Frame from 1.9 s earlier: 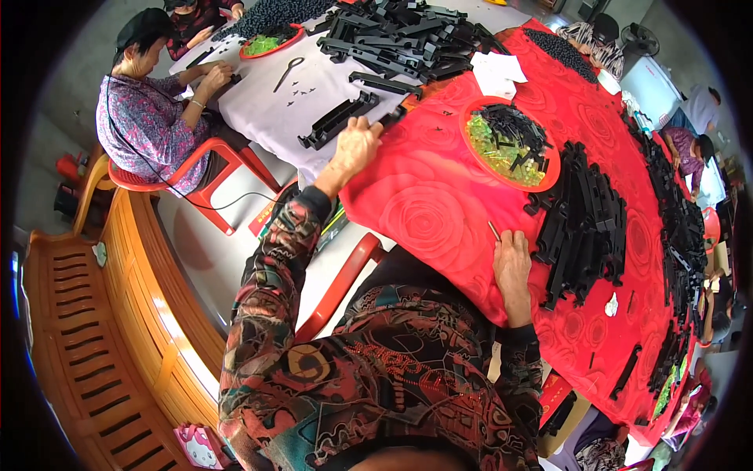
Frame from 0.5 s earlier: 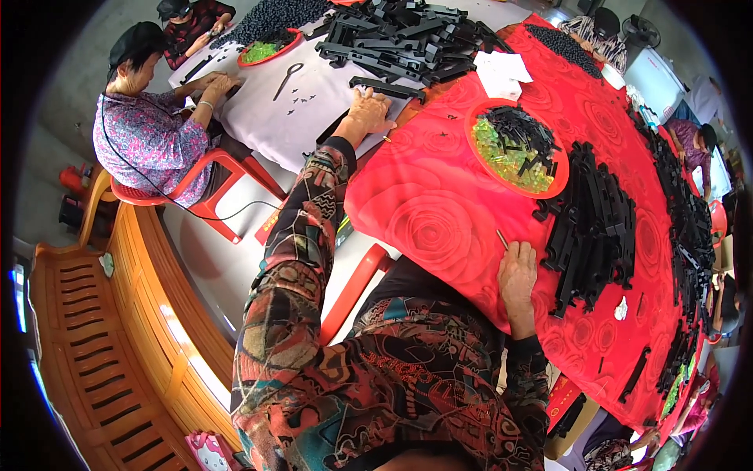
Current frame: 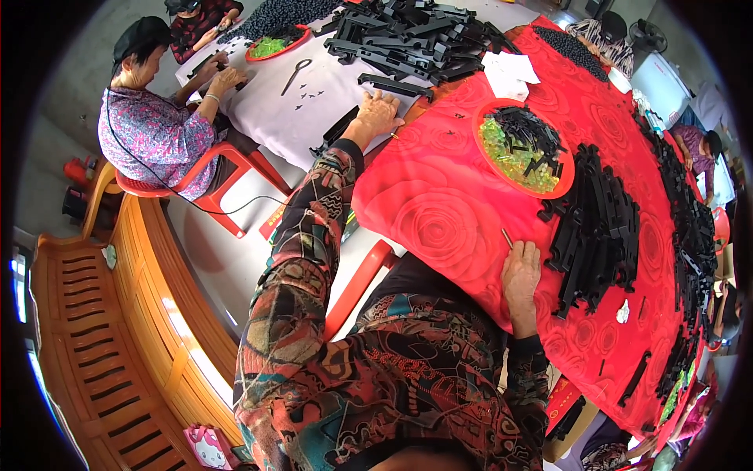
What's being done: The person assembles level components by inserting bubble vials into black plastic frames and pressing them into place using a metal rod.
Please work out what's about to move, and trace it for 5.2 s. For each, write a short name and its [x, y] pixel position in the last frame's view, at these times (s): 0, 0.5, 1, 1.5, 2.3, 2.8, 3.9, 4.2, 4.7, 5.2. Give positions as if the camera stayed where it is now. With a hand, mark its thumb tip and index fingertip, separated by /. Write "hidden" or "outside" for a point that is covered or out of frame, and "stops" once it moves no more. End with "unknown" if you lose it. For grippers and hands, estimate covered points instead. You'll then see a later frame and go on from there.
thin metal rod: [509, 240] [509, 239] [508, 239] [505, 237] [608, 280] hidden [599, 303] [599, 303] hidden hidden
black plastic level frame: hidden hidden hidden hidden hidden [628, 267] [486, 229] [479, 228] [477, 240] [478, 251]
left hand: [401, 124]/[391, 105] [292, 141]/[277, 132] [310, 127]/[292, 129] [329, 125]/[304, 125] [347, 142]/[328, 123] [354, 138]/[331, 116] [442, 227]/[441, 181] [454, 233]/[457, 198] [444, 236]/[446, 215] [445, 249]/[450, 229]
right hand: [510, 255]/[516, 250] [509, 249]/[517, 246] [509, 250]/[517, 247] [510, 252]/[517, 251] [604, 284]/[605, 290] [613, 274]/[619, 279] [526, 265]/[528, 250] [521, 262]/[517, 244] [572, 252]/[574, 240] [545, 213]/[548, 202]

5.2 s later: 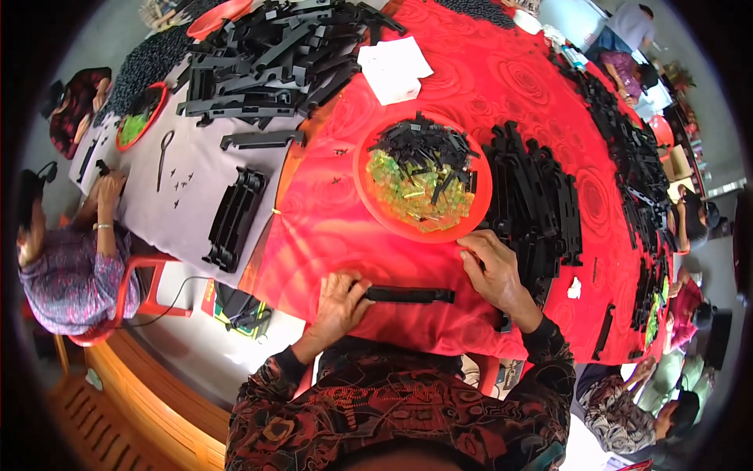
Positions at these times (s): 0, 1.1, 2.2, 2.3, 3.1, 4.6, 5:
left hand: [368, 301]/[366, 283] [371, 303]/[364, 283] [371, 301]/[365, 281] [371, 302]/[365, 281] [385, 309]/[382, 291] [371, 307]/[375, 294] [373, 304]/[382, 290]
right hand: [463, 253]/[464, 242] [433, 189]/[431, 183] [427, 180]/[420, 174] [428, 180]/[421, 174] [403, 287]/[409, 287] [442, 296]/[437, 288] [414, 302]/[412, 292]

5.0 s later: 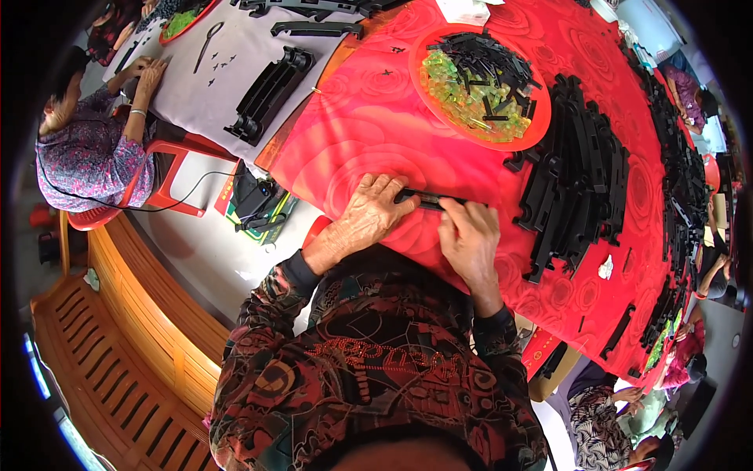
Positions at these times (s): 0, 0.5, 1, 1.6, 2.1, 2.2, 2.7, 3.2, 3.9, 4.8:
black plastic level frame: hidden hidden hidden [565, 149] [576, 137] [577, 139] [456, 189] [449, 173] [450, 145] [450, 148]
left hand: [400, 213]/[413, 199] [393, 213]/[410, 201] [396, 213]/[408, 198] [397, 208]/[410, 196] [405, 204]/[409, 188] [388, 187]/[387, 173] [377, 187]/[376, 150] [374, 185]/[369, 142] [387, 210]/[390, 186] [386, 211]/[389, 187]
right hand: [445, 216]/[446, 204] [419, 215]/[425, 209] [414, 214]/[418, 200] [542, 163]/[555, 162] [560, 147]/[575, 148] [574, 157]/[588, 155] [501, 217]/[496, 201] [487, 203]/[487, 189] [495, 161]/[496, 154] [496, 111]/[495, 109]

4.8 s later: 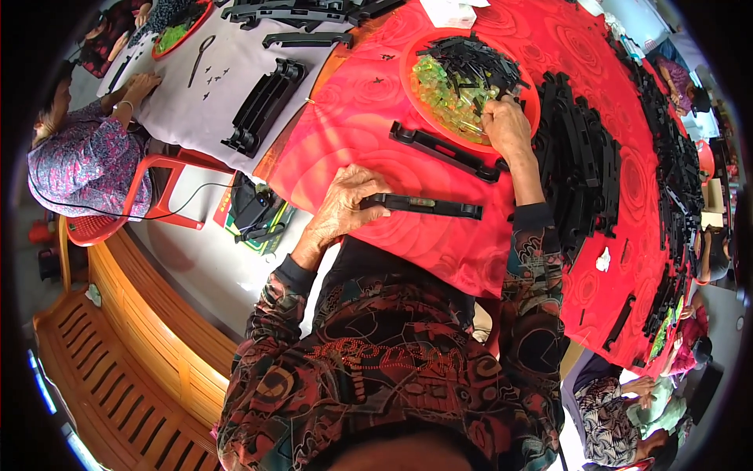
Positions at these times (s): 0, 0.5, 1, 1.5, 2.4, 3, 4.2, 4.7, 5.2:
black plastic level frame: [422, 205] [421, 204] [420, 207] [421, 210] [411, 204] [409, 206] [404, 206] [407, 207] [413, 215]
small black plastic cover strip: hidden [458, 148] [420, 207] [423, 214] [425, 203] [423, 202] [410, 199] [413, 200] [417, 207]
left hand: [384, 216]/[386, 193] [384, 217]/[386, 192] [411, 217]/[408, 211] [411, 223]/[408, 217] [382, 210]/[381, 189] [383, 216]/[382, 196] [392, 200]/[387, 194] [401, 202]/[397, 191] [409, 207]/[404, 198]
right hand: [487, 113]/[487, 111] [467, 155]/[467, 151] [432, 215]/[432, 205] [434, 219]/[441, 210] [439, 208]/[446, 207] [438, 200]/[444, 199] [424, 200]/[432, 198] [424, 203]/[434, 200] [431, 208]/[442, 206]

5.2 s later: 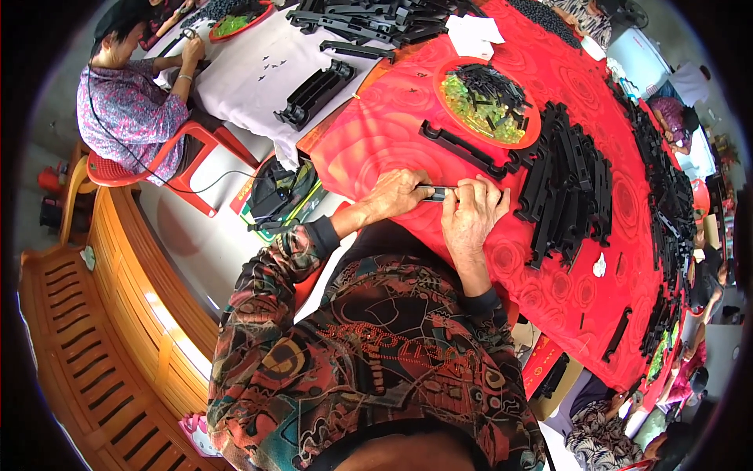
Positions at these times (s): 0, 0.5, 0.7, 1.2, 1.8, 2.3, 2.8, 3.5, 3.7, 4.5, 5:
thin metal rod: [575, 253] [575, 253] [575, 253] [575, 253] [575, 253] [563, 232] [549, 208] [448, 185] [447, 187] [491, 177] [470, 191]
black plastic level frame: [434, 193] [442, 196] [440, 194] [430, 180] [433, 176] [435, 182] [440, 180] [432, 186] [432, 188] [443, 184] [445, 188]
left hand: [429, 192]/[425, 187] [439, 199]/[435, 191] [436, 194]/[430, 187] [424, 177]/[416, 169] [416, 175]/[411, 166] [420, 181]/[411, 171] [412, 203]/[417, 179] [413, 203]/[423, 187] [409, 204]/[422, 189] [424, 198]/[421, 182] [428, 204]/[431, 189]
right hand: [450, 191]/[459, 189] [462, 196]/[469, 196] [457, 194]/[466, 193] [443, 182]/[453, 178] [587, 241]/[589, 244] [580, 256]/[581, 264] [546, 199]/[550, 193] [443, 179]/[446, 171] [438, 180]/[443, 173] [487, 170]/[490, 166] [466, 185]/[470, 181]

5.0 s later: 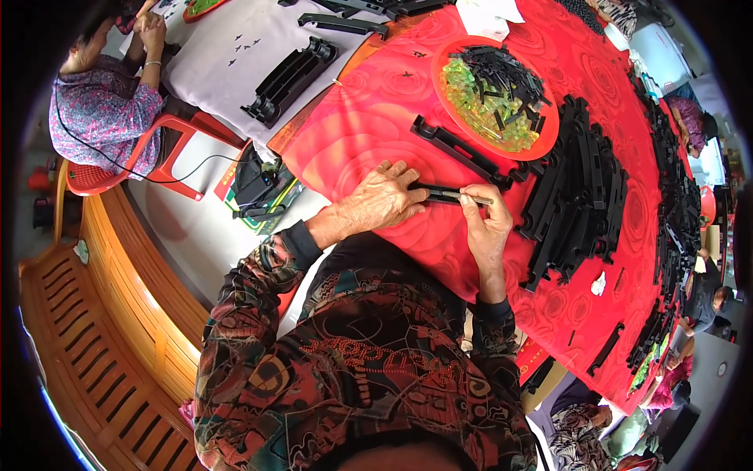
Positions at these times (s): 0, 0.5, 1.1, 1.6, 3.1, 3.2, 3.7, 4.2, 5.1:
thin metal rod: [468, 198] [492, 220] [502, 201] [469, 198] [463, 191] [460, 190] [458, 194] [471, 190] [493, 220]
left hand: [419, 213]/[424, 195] [412, 210]/[422, 195] [410, 206]/[423, 194] [409, 208]/[423, 193] [409, 208]/[432, 192] [410, 206]/[431, 193] [413, 207]/[433, 195] [408, 208]/[419, 193] [400, 210]/[403, 178]
right hand: [463, 196]/[468, 192] [499, 196]/[488, 195] [515, 197]/[506, 191] [479, 193]/[478, 187] [463, 185]/[466, 184] [459, 184]/[464, 186] [456, 186]/[462, 189] [468, 186]/[473, 186] [504, 215]/[503, 215]

